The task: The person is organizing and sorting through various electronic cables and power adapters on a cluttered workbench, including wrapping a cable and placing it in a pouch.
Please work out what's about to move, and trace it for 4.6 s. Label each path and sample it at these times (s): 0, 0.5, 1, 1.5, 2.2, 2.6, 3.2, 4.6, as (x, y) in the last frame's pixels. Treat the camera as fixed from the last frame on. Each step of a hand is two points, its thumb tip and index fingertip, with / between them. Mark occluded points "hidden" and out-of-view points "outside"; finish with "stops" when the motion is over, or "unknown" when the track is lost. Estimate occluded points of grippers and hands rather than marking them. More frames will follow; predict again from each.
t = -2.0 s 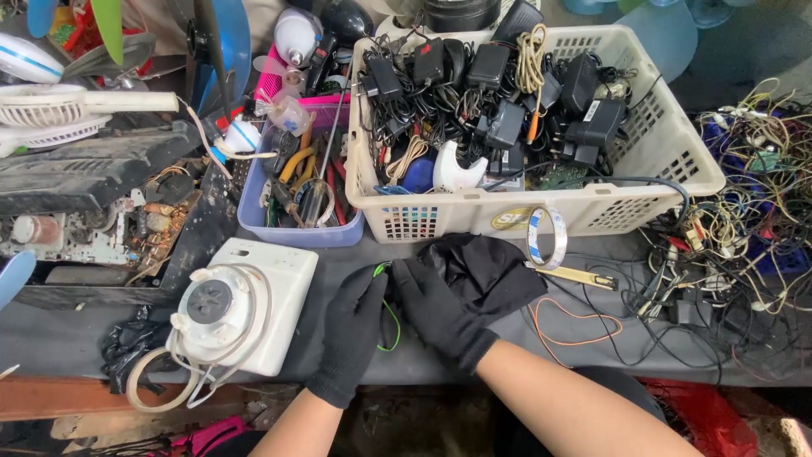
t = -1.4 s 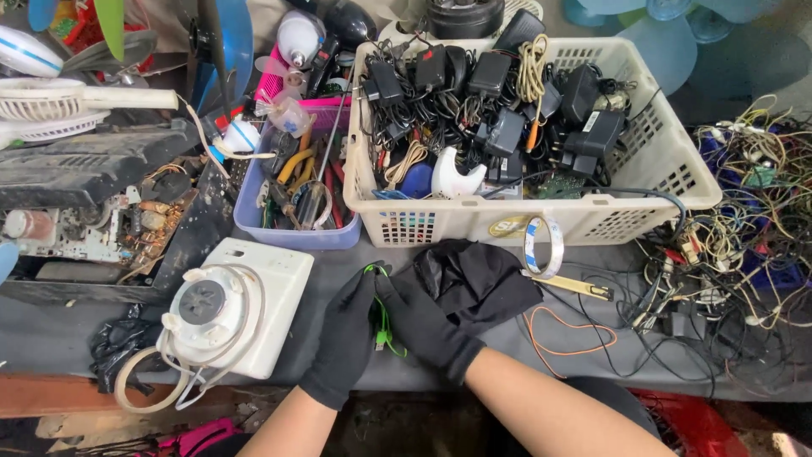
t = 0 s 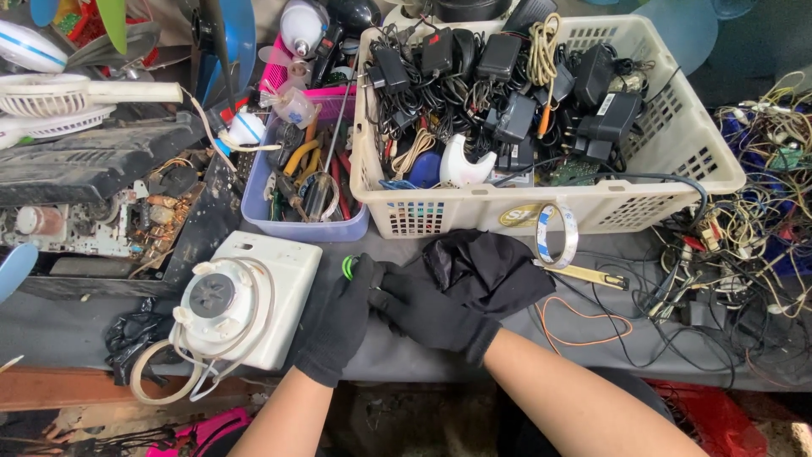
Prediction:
green USB cable: (349, 268) (356, 259) (366, 262) (414, 273) (396, 290) (400, 293) (400, 291) (383, 279)
left hand: (364, 253)/(376, 283) (382, 257)/(391, 276) (378, 258)/(384, 273) (396, 292)/(390, 306) (379, 280)/(384, 296) (389, 282)/(387, 304) (384, 284)/(389, 293) (369, 271)/(373, 268)
right hand: (366, 290)/(363, 300) (375, 280)/(373, 297) (373, 280)/(378, 288) (382, 275)/(386, 275) (384, 300)/(372, 281) (396, 299)/(383, 284) (412, 294)/(406, 288) (375, 286)/(379, 301)

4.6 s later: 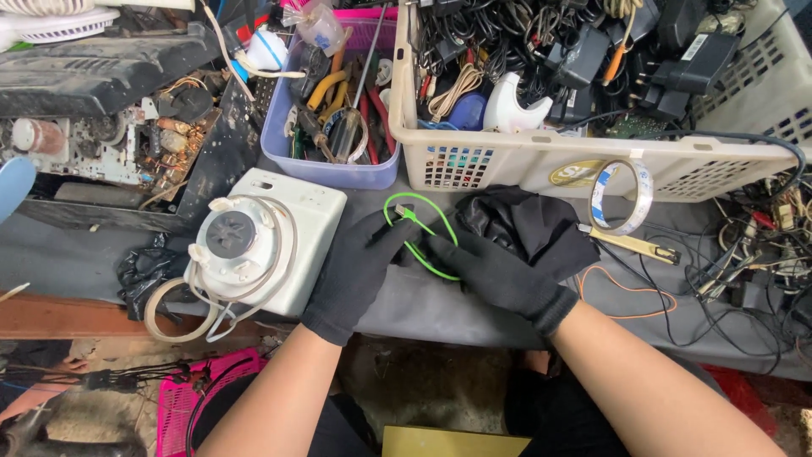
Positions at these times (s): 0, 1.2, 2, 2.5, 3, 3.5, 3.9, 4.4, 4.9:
green USB cable: (421, 231) (401, 207) (390, 203) (390, 198) (387, 198) (376, 205) (375, 204) (368, 208) (373, 214)
black cloth: (524, 231) (524, 231) (515, 235) (496, 246) (497, 251) (495, 256) (489, 259) stops
left hand: (405, 222)/(408, 219) (437, 245)/(442, 206) (409, 236)/(406, 227) (409, 231)/(411, 220) (425, 244)/(436, 233) (422, 235)/(430, 230) (412, 241)/(417, 245) (410, 242)/(428, 238) (413, 239)/(417, 238)
right hand: (414, 238)/(415, 255) (424, 214)/(424, 216) (466, 217)/(464, 213) (496, 192)/(490, 197) (445, 226)/(441, 235) (448, 247)/(439, 231) (451, 225)/(440, 219) (463, 218)/(460, 175) (444, 274)/(439, 218)

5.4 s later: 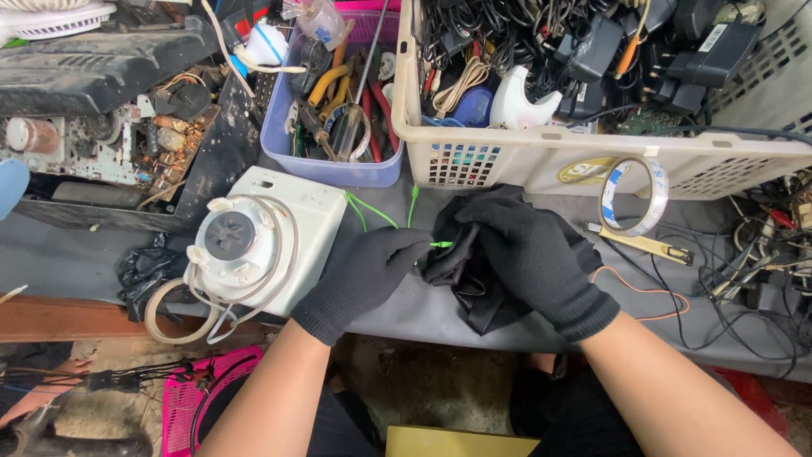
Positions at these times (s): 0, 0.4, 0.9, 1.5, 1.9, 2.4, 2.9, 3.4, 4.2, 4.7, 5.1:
green USB cable: (382, 213) (383, 205) (376, 209) (370, 208) (375, 211) (384, 207) (390, 211) (395, 193) (428, 191) (433, 188) (432, 185)
left hand: (423, 241)/(433, 239) (426, 241)/(431, 233) (418, 227)/(423, 219) (421, 232)/(432, 227) (418, 230)/(426, 221) (423, 244)/(431, 240) (427, 247)/(428, 247) (433, 242)/(430, 232) (444, 242)/(443, 223) (438, 248)/(432, 227) (422, 228)/(419, 218)
right hand: (475, 226)/(458, 207) (446, 245)/(446, 223) (453, 230)/(440, 224) (451, 222)/(445, 213) (447, 227)/(441, 214) (444, 241)/(436, 237) (439, 245)/(432, 238) (439, 248)/(429, 254) (445, 229)/(436, 226) (429, 227)/(418, 220) (463, 211)/(461, 216)

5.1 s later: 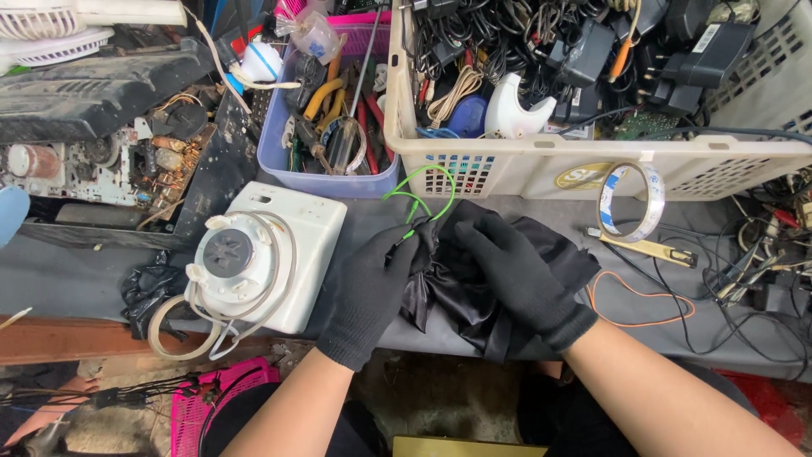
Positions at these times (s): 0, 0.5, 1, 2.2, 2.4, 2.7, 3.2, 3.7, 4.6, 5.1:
green USB cable: (425, 194) (435, 195) (425, 198) (429, 237) (417, 238) (425, 213) (419, 191) (423, 211) (412, 280) (404, 233)
black cloth: (492, 278) (491, 280) (497, 277) (509, 282) (500, 285) (502, 277) (507, 268) (509, 268) (501, 264) (497, 270)
left hand: (417, 238)/(413, 228) (423, 239)/(421, 230) (417, 245)/(424, 237) (395, 337)/(397, 343) (381, 300)/(379, 276) (429, 292)/(427, 259) (418, 259)/(420, 245) (438, 272)/(431, 273) (415, 293)/(407, 311) (385, 269)/(368, 263)
right hand: (457, 220)/(456, 225) (471, 223)/(470, 247) (472, 233)/(465, 224) (482, 229)/(462, 208) (473, 216)/(460, 211) (478, 217)/(476, 205) (467, 212)/(452, 214) (468, 225)/(455, 214) (464, 237)/(470, 214) (465, 246)/(476, 220)

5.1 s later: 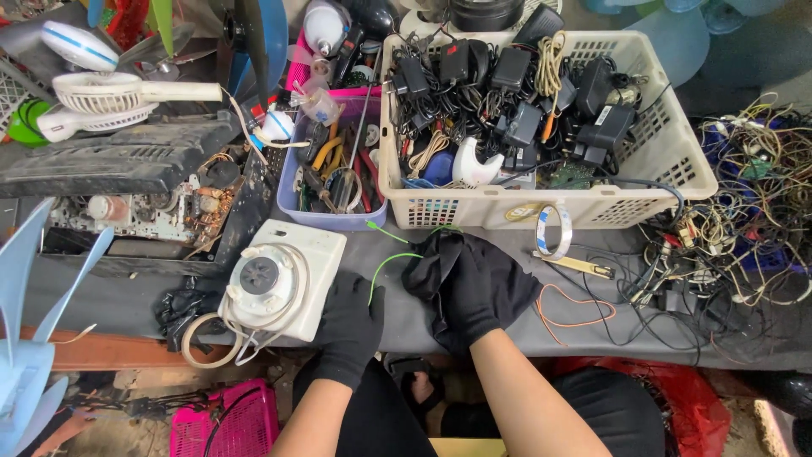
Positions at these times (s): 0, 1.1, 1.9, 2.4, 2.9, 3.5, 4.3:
green USB cable: (395, 258) (415, 293) (362, 336) (435, 290) (427, 288) (400, 283) (317, 361)
left hand: (381, 286)/(366, 281) (392, 314)/(372, 339) (432, 283)/(422, 282) (435, 296)/(415, 319) (429, 293)/(407, 318) (388, 294)/(376, 312) (433, 291)/(414, 311)
right hand: (442, 267)/(451, 246) (469, 242)/(449, 244) (449, 236)/(435, 241) (443, 247)/(438, 256) (460, 232)/(443, 245) (470, 235)/(454, 238) (464, 240)/(450, 244)

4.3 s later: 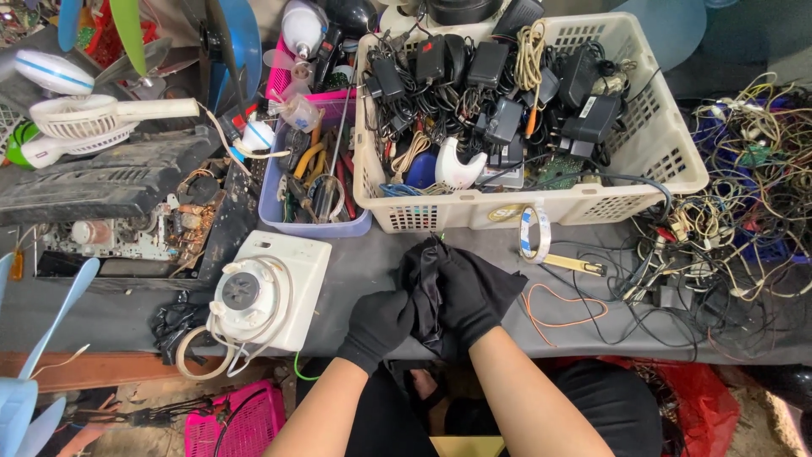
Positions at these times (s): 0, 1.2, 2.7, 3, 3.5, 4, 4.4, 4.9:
green USB cable: (301, 372) (302, 372) (419, 270) (299, 377) (298, 375) (302, 377) (302, 375) (414, 275)
left hand: (415, 297)/(398, 317) (400, 282)/(395, 266) (407, 286)/(409, 274) (405, 288)/(409, 276) (407, 289)/(414, 277) (402, 288)/(408, 271) (402, 282)/(405, 269) (402, 277)/(401, 268)
right hand: (445, 243)/(432, 247) (436, 232)/(421, 240) (445, 261)/(435, 249) (426, 257)/(426, 279) (447, 253)/(439, 246) (429, 259)/(427, 261) (424, 276)/(434, 245) (441, 252)/(437, 246)

